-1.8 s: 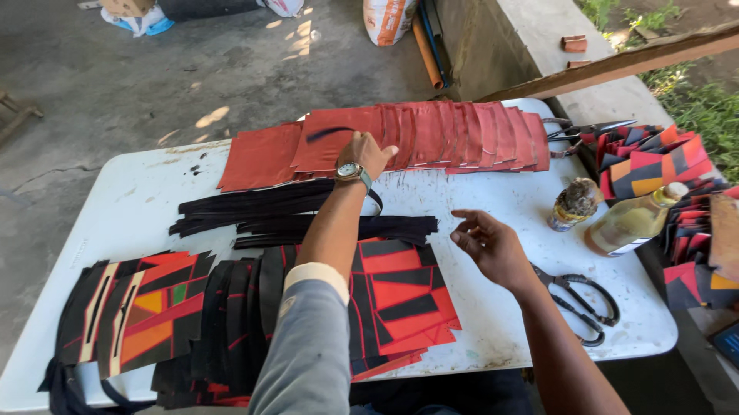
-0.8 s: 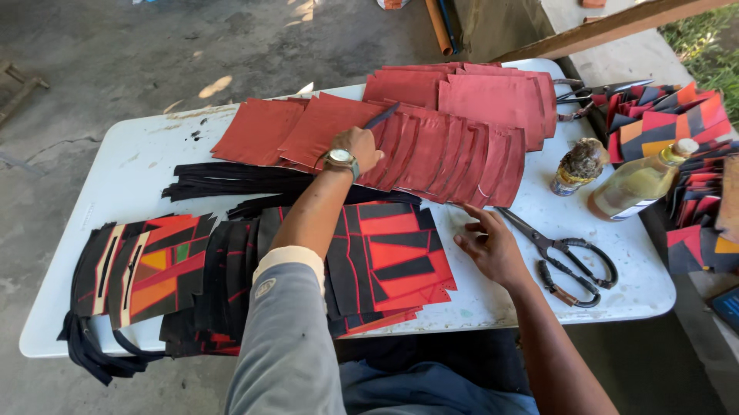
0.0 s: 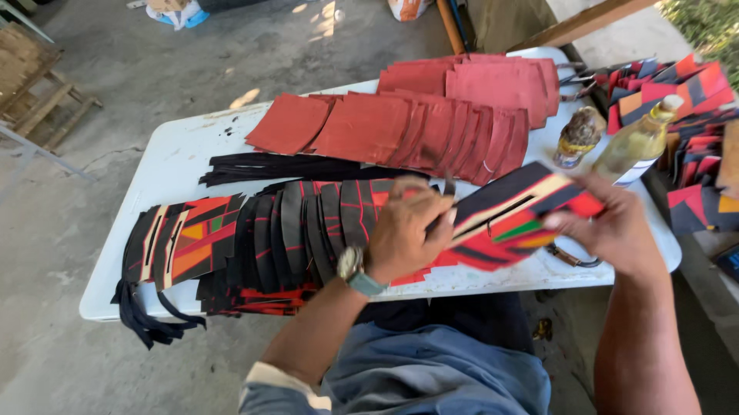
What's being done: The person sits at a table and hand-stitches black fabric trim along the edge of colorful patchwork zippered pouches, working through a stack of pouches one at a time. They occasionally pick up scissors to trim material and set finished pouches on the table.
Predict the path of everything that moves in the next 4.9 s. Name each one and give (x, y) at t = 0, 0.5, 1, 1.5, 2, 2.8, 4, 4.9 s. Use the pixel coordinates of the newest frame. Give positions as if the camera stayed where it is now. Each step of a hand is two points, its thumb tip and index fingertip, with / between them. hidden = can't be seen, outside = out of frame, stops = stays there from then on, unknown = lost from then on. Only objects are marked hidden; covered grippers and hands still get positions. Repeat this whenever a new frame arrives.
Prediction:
patchwork zipper pouch panel with green patch: (517, 219) (476, 247) (500, 295) (497, 334) (505, 342) (507, 340) (522, 362) (534, 359)
black fabric trim strip: (448, 190) (394, 197) (419, 235) (461, 234) (453, 266) (451, 276) (463, 272) (486, 265)
left hand: (452, 214)/(453, 202) (401, 218)/(405, 204) (426, 210)/(435, 210) (459, 235)/(466, 228) (453, 259)/(477, 245) (453, 269)/(479, 250) (464, 266)/(479, 253) (466, 278)/(487, 266)
right hand: (541, 219)/(559, 176) (497, 250)/(497, 214) (528, 250)/(528, 233) (496, 259)/(486, 253) (497, 265)/(499, 271) (491, 261)/(491, 265) (510, 271)/(500, 253) (526, 264)/(519, 244)

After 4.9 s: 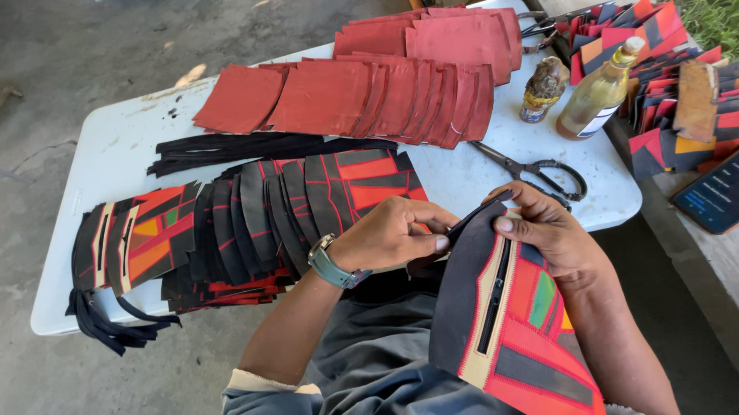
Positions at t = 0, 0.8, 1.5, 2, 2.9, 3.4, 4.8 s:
patchwork zipper pouch panel with green patch: (510, 314) (505, 296) (511, 283) (517, 267) (511, 247) (508, 242) (471, 273)
black fabric trim strip: (460, 227) (463, 223) (466, 219) (470, 219) (470, 202) (457, 192) (472, 221)
left hand: (441, 243)/(460, 228) (439, 251)/(456, 238) (434, 264)/(448, 249) (431, 281)/(447, 256) (436, 259)/(435, 230) (428, 246)/(415, 249) (466, 223)/(458, 219)
right hand: (498, 222)/(490, 203) (520, 207)/(516, 186) (538, 194)/(538, 170) (548, 184)/(553, 162) (555, 182)/(567, 167) (517, 193)/(518, 166) (477, 219)/(474, 214)

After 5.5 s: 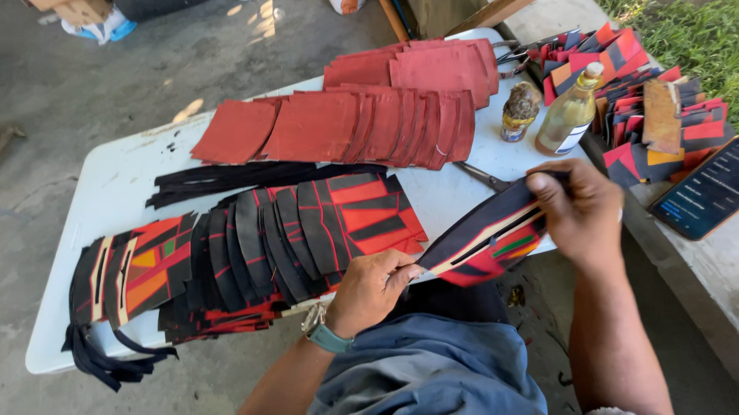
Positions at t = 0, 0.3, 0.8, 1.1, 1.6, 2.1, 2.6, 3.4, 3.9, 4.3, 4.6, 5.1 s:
black-handled scissors: (487, 179) (487, 179) (487, 179) (508, 185) (508, 193) (455, 207) (446, 209) (457, 206) (501, 192) stops
patchwork zipper pouch panel with green patch: (491, 240) (501, 215) (453, 242) (451, 244) (449, 242) (452, 237) (452, 237) (451, 239) (419, 180) (459, 218) (452, 213) (335, 231)
black fabric trim strip: (471, 214) (480, 190) (382, 237) (383, 237) (380, 230) (385, 227) (385, 227) (385, 226) (389, 148) (390, 304) (357, 274) hidden
left hand: (417, 269)/(410, 263) (413, 220)/(409, 215) (382, 207)/(365, 183) (389, 205)/(377, 170) (389, 199)/(376, 175) (385, 191)/(379, 169) (387, 191)/(381, 169) (386, 190)/(378, 171) (402, 123)/(387, 98) (395, 277)/(395, 263) (317, 266)/(317, 263) (265, 263)/(231, 237)
right hand: (526, 182)/(530, 179) (560, 171)/(571, 173) (433, 286)/(428, 258) (517, 223)/(521, 186) (528, 228)/(518, 186) (491, 227)/(474, 199) (482, 229)/(462, 200) (490, 224)/(471, 198) (508, 206)/(527, 147) (469, 209)/(493, 159) (487, 208)/(499, 211) (395, 264)/(383, 257)

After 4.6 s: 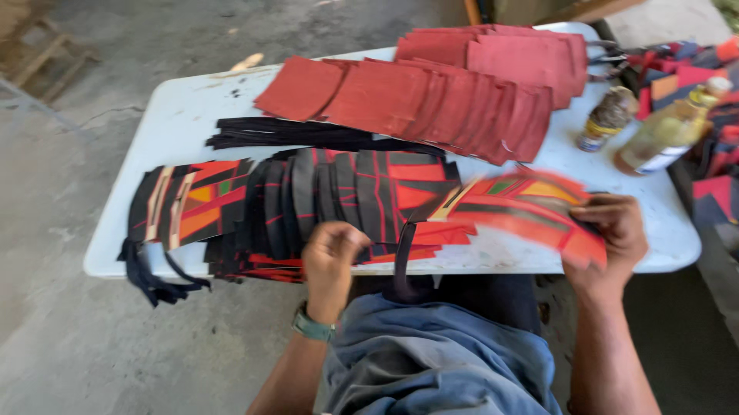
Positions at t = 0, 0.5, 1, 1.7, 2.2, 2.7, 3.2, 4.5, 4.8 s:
patchwork zipper pouch panel with green patch: (514, 213) (392, 206) (218, 193) (197, 196) stops
black fabric trim strip: hidden hidden hidden hidden hidden hidden (436, 147) (458, 168) (470, 180)
left hand: (369, 237)/(366, 234) (324, 223)/(295, 190) (185, 217)/(199, 228) (153, 216)/(152, 248) (349, 106)/(335, 100) (404, 154)/(395, 142) (418, 136)/(414, 137) (461, 170)/(463, 146) (468, 179)/(464, 171)
right hand: (558, 216)/(571, 221) (451, 251)/(443, 242) (446, 239)/(456, 220) (461, 240)/(460, 226) (493, 248)/(493, 229) (487, 223)/(487, 206) (447, 158)/(458, 148) (470, 178)/(466, 177) (485, 170)/(481, 176)

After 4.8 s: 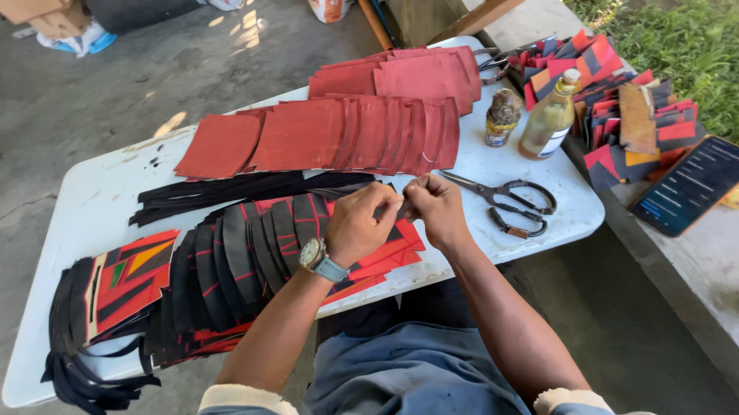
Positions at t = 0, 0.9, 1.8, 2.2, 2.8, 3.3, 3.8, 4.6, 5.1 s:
patchwork zipper pouch panel with brown patch: hidden hidden hidden hidden (413, 210) (467, 304) (465, 313) (446, 294) (467, 335)
black fabric trim strip: (403, 198) (540, 173) (388, 186) (378, 215) (362, 258) (407, 208) (416, 221) (421, 225) (423, 238)
left hand: (397, 201)/(390, 195) (201, 191)/(199, 189) (330, 137)/(323, 134) (302, 124)/(299, 125) (337, 199)/(343, 190) (398, 218)/(407, 210) (405, 235)/(419, 226) (417, 232)/(416, 231) (407, 250)/(420, 244)
right hand: (415, 186)/(412, 192) (635, 172)/(622, 179) (438, 199)/(437, 194) (502, 385)/(485, 385) (443, 174)/(443, 160) (461, 230)/(458, 231) (445, 238)/(442, 241) (434, 259)/(428, 234) (449, 254)/(435, 240)

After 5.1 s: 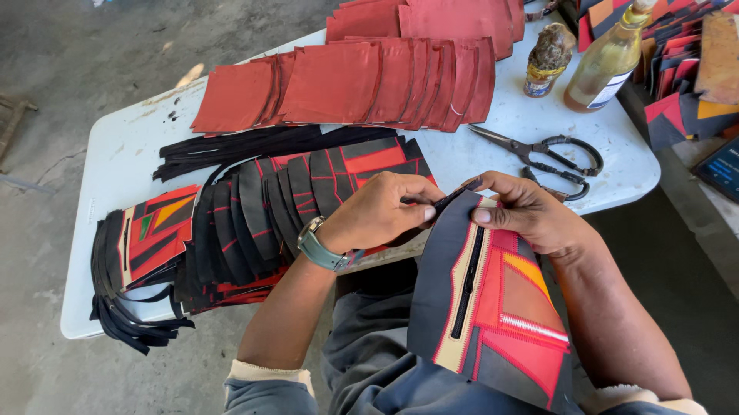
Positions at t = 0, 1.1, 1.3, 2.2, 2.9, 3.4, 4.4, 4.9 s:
patchwork zipper pouch panel with brown patch: (491, 300) (475, 276) (494, 296) (495, 283) (495, 258) (513, 251) (514, 231) (516, 226)
black fabric trim strip: (448, 197) (461, 185) (461, 200) (466, 193) (467, 193) (478, 191) (475, 183) (475, 180)
left hand: (431, 210)/(445, 203) (446, 202)/(442, 205) (429, 223)/(450, 208) (431, 230)/(447, 216) (429, 235)/(440, 232) (432, 248)/(447, 230) (420, 261)/(433, 246) (431, 263)/(434, 233)
right hand: (477, 215)/(461, 200) (475, 216)/(459, 200) (494, 209)/(477, 192) (509, 192)/(499, 171) (525, 178)/(515, 156) (546, 169)/(538, 143) (555, 155)/(554, 131) (556, 151)/(554, 125)

